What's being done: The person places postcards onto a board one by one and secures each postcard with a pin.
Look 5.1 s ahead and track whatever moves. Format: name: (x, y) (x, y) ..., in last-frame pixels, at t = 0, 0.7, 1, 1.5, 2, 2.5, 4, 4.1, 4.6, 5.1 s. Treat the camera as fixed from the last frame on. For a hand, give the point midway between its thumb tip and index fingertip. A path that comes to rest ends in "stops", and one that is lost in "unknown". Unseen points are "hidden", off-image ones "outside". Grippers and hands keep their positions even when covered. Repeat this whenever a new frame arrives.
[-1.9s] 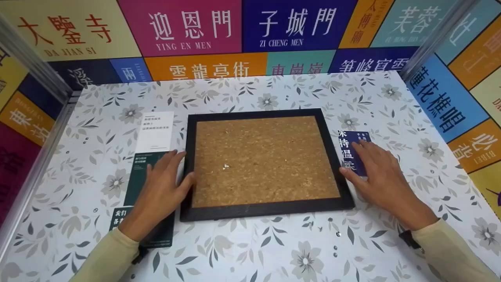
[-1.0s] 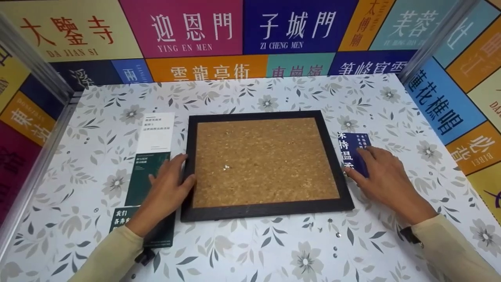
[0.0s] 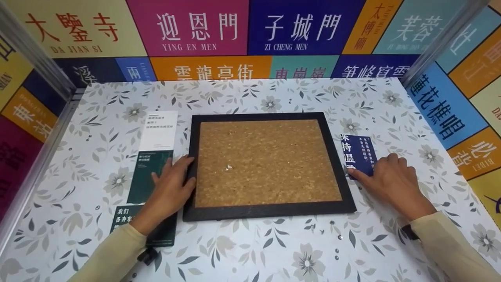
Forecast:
blue postcard with white Chinese text: (358, 157) (359, 157) (358, 156) (360, 155) (362, 142) (347, 139) (302, 143) (300, 143) (288, 143) (279, 142)
right hand: (367, 173) (373, 169) (383, 162) (383, 160) (380, 151) (366, 151) (320, 152) (318, 152) (307, 150) (298, 150)

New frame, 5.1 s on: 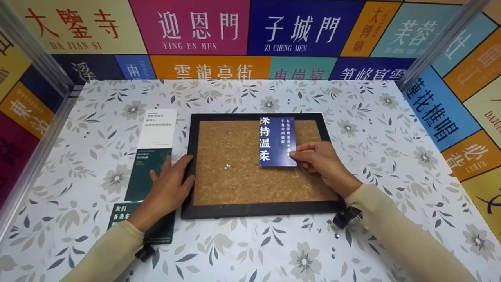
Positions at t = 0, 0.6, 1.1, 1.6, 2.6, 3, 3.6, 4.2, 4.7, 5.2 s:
blue postcard with white Chinese text: (278, 142) (270, 138) (261, 138) (251, 137) (234, 140) (226, 141) (221, 143) stops
right hand: (296, 150) (289, 146) (280, 147) (270, 144) (252, 146) (245, 147) (241, 148) (238, 154) stops

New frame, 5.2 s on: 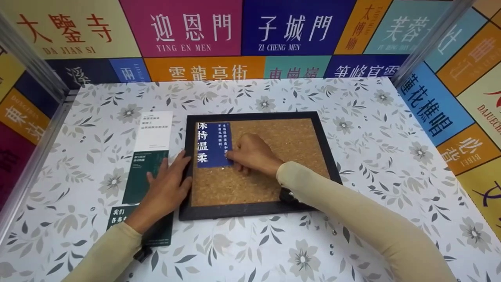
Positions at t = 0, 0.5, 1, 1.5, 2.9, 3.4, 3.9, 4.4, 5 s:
right hand: (235, 157) (236, 156) (239, 159) (244, 162) (280, 186) (298, 201) (306, 208) (309, 219) (310, 219)

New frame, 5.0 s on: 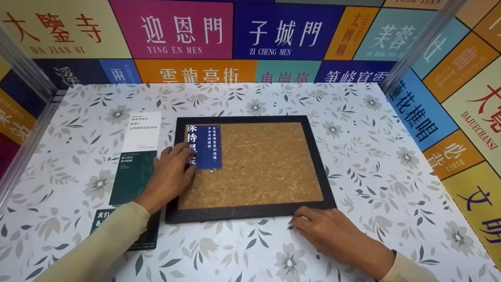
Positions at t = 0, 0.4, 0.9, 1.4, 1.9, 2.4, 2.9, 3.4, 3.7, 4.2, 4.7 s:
small silver thumbtack: hidden hidden hidden (291, 227) (288, 228) (283, 218) (279, 211) (272, 196) (263, 187) (255, 179) (250, 171)
right hand: (297, 223) (298, 222) (300, 222) (298, 223) (295, 226) (287, 217) (284, 208) (276, 193) (267, 186) (258, 176) (255, 169)

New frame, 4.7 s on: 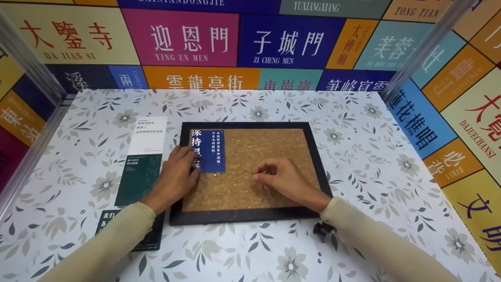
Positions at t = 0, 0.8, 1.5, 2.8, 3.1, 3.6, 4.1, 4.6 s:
small silver thumbtack: (253, 175) (246, 167) (241, 159) (237, 155) (236, 153) (235, 150) (235, 145) (235, 138)
right hand: (258, 173) (250, 164) (245, 158) (242, 152) (241, 150) (240, 147) (240, 142) (240, 136)

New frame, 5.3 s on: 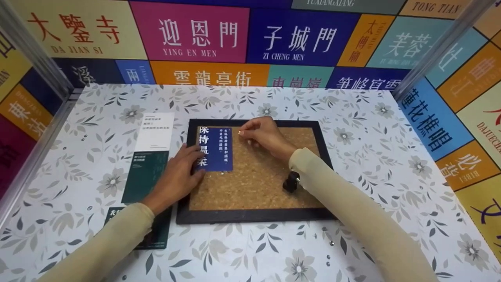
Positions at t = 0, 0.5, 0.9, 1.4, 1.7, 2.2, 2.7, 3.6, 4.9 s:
small silver thumbtack: (240, 132) (237, 132) (235, 130) (232, 128) (230, 127) (228, 128) (227, 129) (228, 129) hidden
right hand: (245, 131) (242, 130) (240, 128) (237, 126) (235, 126) stops

